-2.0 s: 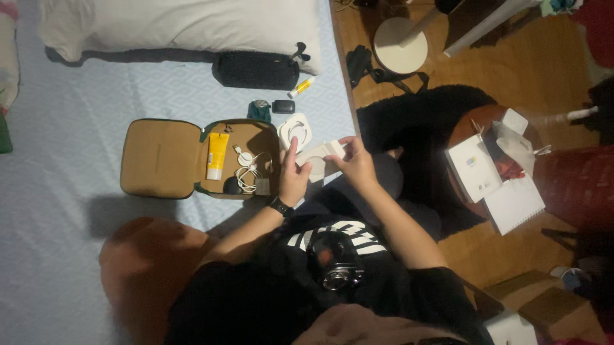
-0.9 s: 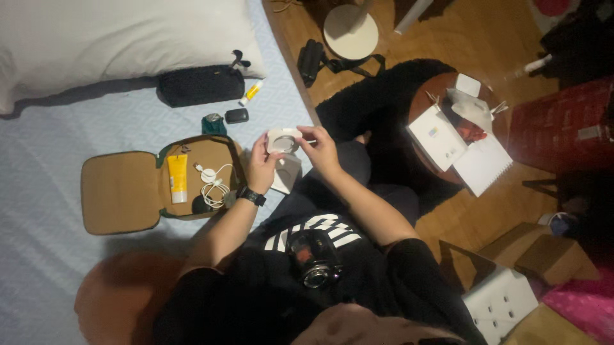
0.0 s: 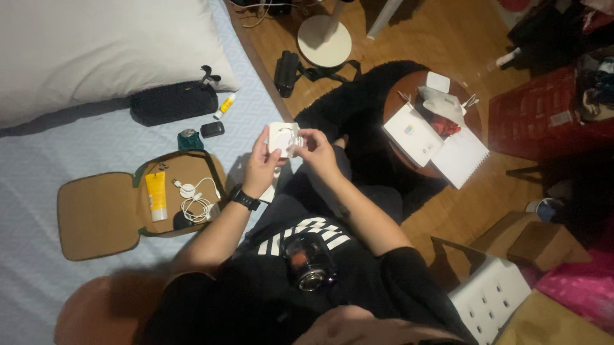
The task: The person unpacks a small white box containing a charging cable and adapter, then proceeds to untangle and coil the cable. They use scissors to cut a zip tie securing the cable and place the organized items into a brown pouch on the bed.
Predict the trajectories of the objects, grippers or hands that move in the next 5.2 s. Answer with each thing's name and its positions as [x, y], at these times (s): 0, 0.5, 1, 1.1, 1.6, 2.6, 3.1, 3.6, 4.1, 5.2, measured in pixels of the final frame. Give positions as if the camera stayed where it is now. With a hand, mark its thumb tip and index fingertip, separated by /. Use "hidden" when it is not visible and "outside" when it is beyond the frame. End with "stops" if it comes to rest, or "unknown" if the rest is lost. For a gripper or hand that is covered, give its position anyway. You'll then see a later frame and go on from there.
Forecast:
white rounded-square packaging insert: [281, 139] [284, 152] [291, 159] [290, 160] [288, 155] [295, 152] [293, 163] [292, 161] [264, 149] [240, 143]
white round charger with cable: [288, 140] [287, 151] [289, 156] [289, 157] [286, 160] [295, 159] [298, 164] [303, 164] [325, 160] [344, 170]
left hand: [280, 153]/[266, 127] [290, 164]/[277, 138] [292, 168]/[293, 143] [292, 170]/[294, 143] [271, 155]/[280, 137] [278, 150]/[287, 141] [291, 156]/[286, 138] [299, 161]/[288, 142] [276, 145]/[251, 130] [332, 162]/[334, 158]
right hand: [294, 147]/[299, 136] [299, 158]/[299, 151] [300, 166]/[300, 159] [301, 163]/[303, 158] [311, 165]/[310, 159] [302, 178]/[306, 173] [309, 171]/[311, 168] [309, 172]/[312, 161] [334, 156]/[336, 158] [351, 166]/[357, 159]

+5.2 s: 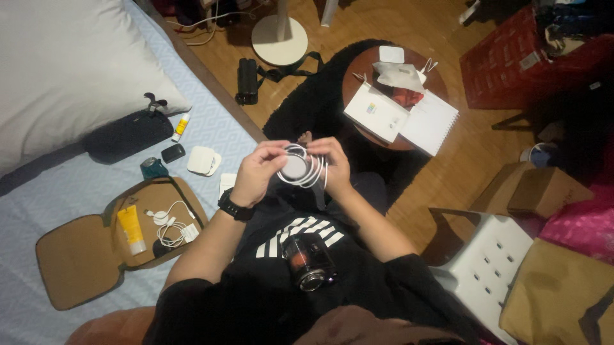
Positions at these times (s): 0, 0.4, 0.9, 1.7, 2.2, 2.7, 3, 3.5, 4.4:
white round charger with cable: [298, 166] [294, 158] [289, 163] [279, 169] [261, 158] [256, 157] [254, 162] [263, 163] [285, 198]
left hand: [284, 160]/[286, 156] [265, 149]/[265, 144] [271, 160]/[273, 151] [252, 152]/[267, 156] [251, 159]/[249, 136] [241, 153]/[244, 139] [243, 160]/[239, 143] [253, 185]/[241, 172] [271, 183]/[280, 179]
right hand: [305, 160]/[310, 151] [330, 160]/[331, 154] [326, 165]/[327, 152] [334, 201]/[325, 188] [338, 198]/[326, 187] [336, 196]/[327, 187] [338, 195]/[327, 185] [303, 158]/[311, 159] [295, 174]/[295, 175]

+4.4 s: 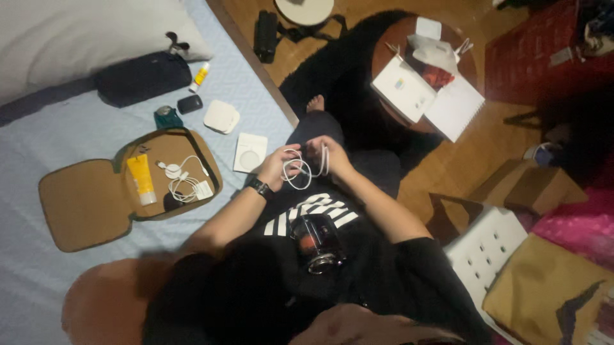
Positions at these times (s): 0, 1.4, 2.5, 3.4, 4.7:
white round charger with cable: [301, 168] [309, 146] [327, 144] [307, 166] [193, 67]
black zip pouch: [143, 79] [143, 79] [143, 79] [143, 79] [180, 86]
left hand: [288, 151]/[297, 148] [296, 120]/[320, 124] [325, 130]/[326, 121] [312, 157]/[315, 150] [188, 84]/[182, 79]
right hand: [314, 145]/[314, 146] [310, 140]/[305, 124] [336, 126]/[333, 123] [322, 150]/[324, 144] [195, 92]/[193, 79]

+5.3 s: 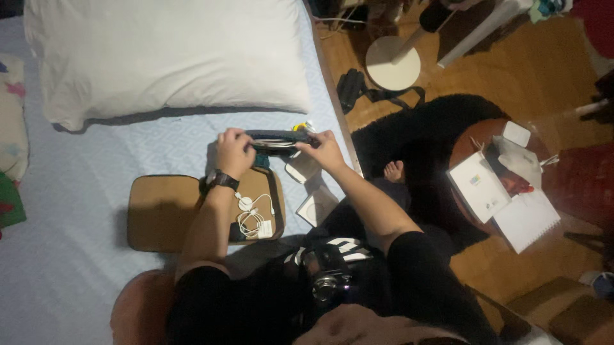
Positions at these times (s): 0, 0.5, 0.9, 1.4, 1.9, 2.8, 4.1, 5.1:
white round charger with cable: [312, 129] [315, 121] [315, 119] [320, 123] [421, 160] [501, 109] outside outside
black zip pouch: [275, 143] [281, 136] [267, 137] [280, 130] [303, 146] [352, 122] hidden hidden
left hand: [249, 148]/[249, 144] [279, 152]/[271, 126] [303, 140]/[305, 133] [303, 124]/[301, 119] [298, 140]/[298, 132] [509, 104]/[511, 100] outside outside
right hand: [301, 149]/[310, 138] [303, 142]/[316, 124] [310, 136]/[314, 120] [317, 126]/[319, 118] [426, 165]/[424, 160] [522, 118]/[525, 119] outside outside

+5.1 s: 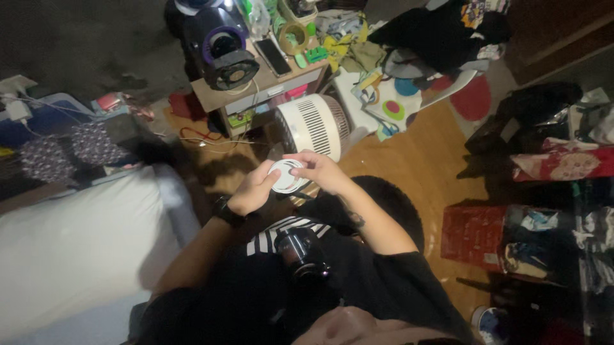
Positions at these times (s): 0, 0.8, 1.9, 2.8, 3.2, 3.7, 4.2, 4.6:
white round charger with cable: [287, 175] [322, 160] [339, 161] [338, 110] [363, 123] [367, 128] [351, 88] [378, 95]
roll of black cable-tie tape: hidden hidden hidden hidden hidden [298, 19] [339, 66] [369, 100]
dark-handled scissors: hidden hidden hidden hidden hidden hidden [336, 29] [352, 48]
left hand: [279, 171]/[282, 168] [323, 160]/[320, 146] [336, 163]/[334, 160] [302, 49]/[305, 49] [301, 10]/[295, 5] outside [343, 39]/[341, 40] [360, 69]/[358, 67]
right hand: [293, 174]/[285, 158] [331, 150]/[324, 132] [342, 163]/[341, 155] [353, 112]/[352, 111] [372, 127]/[375, 128] [376, 135]/[379, 136] [353, 98]/[354, 94] [377, 109]/[374, 110]

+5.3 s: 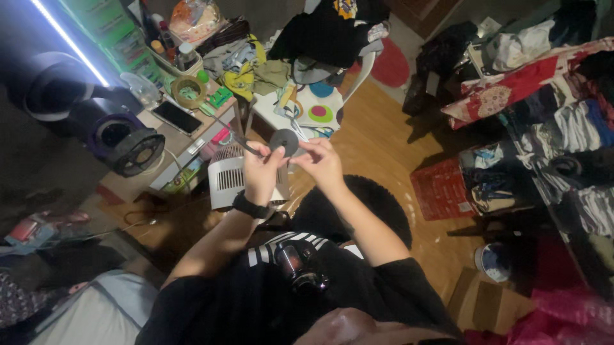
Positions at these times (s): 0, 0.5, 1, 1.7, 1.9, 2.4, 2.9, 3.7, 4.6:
white round charger with cable: [300, 132] [303, 141] [301, 141] [318, 135] [318, 133] [300, 150] [302, 149] [311, 153] [302, 160]
roll of black cable-tie tape: [284, 143] [289, 156] [288, 161] [280, 182] [282, 187] [299, 175] [301, 162] [307, 179] [315, 187]
dark-handled scissors: [244, 143] [263, 161] [266, 164] [253, 169] [260, 170] [266, 166] [266, 166] [277, 169] [281, 169]
left hand: [281, 151]/[266, 150] [289, 163]/[277, 160] [291, 169]/[280, 166] [266, 179]/[271, 165] [270, 185]/[278, 172] [286, 175]/[284, 167] [293, 171]/[286, 163] [297, 183]/[298, 169] [304, 187]/[309, 176]
right hand: [296, 159]/[299, 144] [304, 161]/[304, 150] [304, 161]/[302, 152] [324, 148]/[324, 146] [324, 146]/[322, 144] [309, 169]/[306, 160] [307, 180]/[307, 171] [322, 168]/[320, 165] [321, 169]/[315, 170]

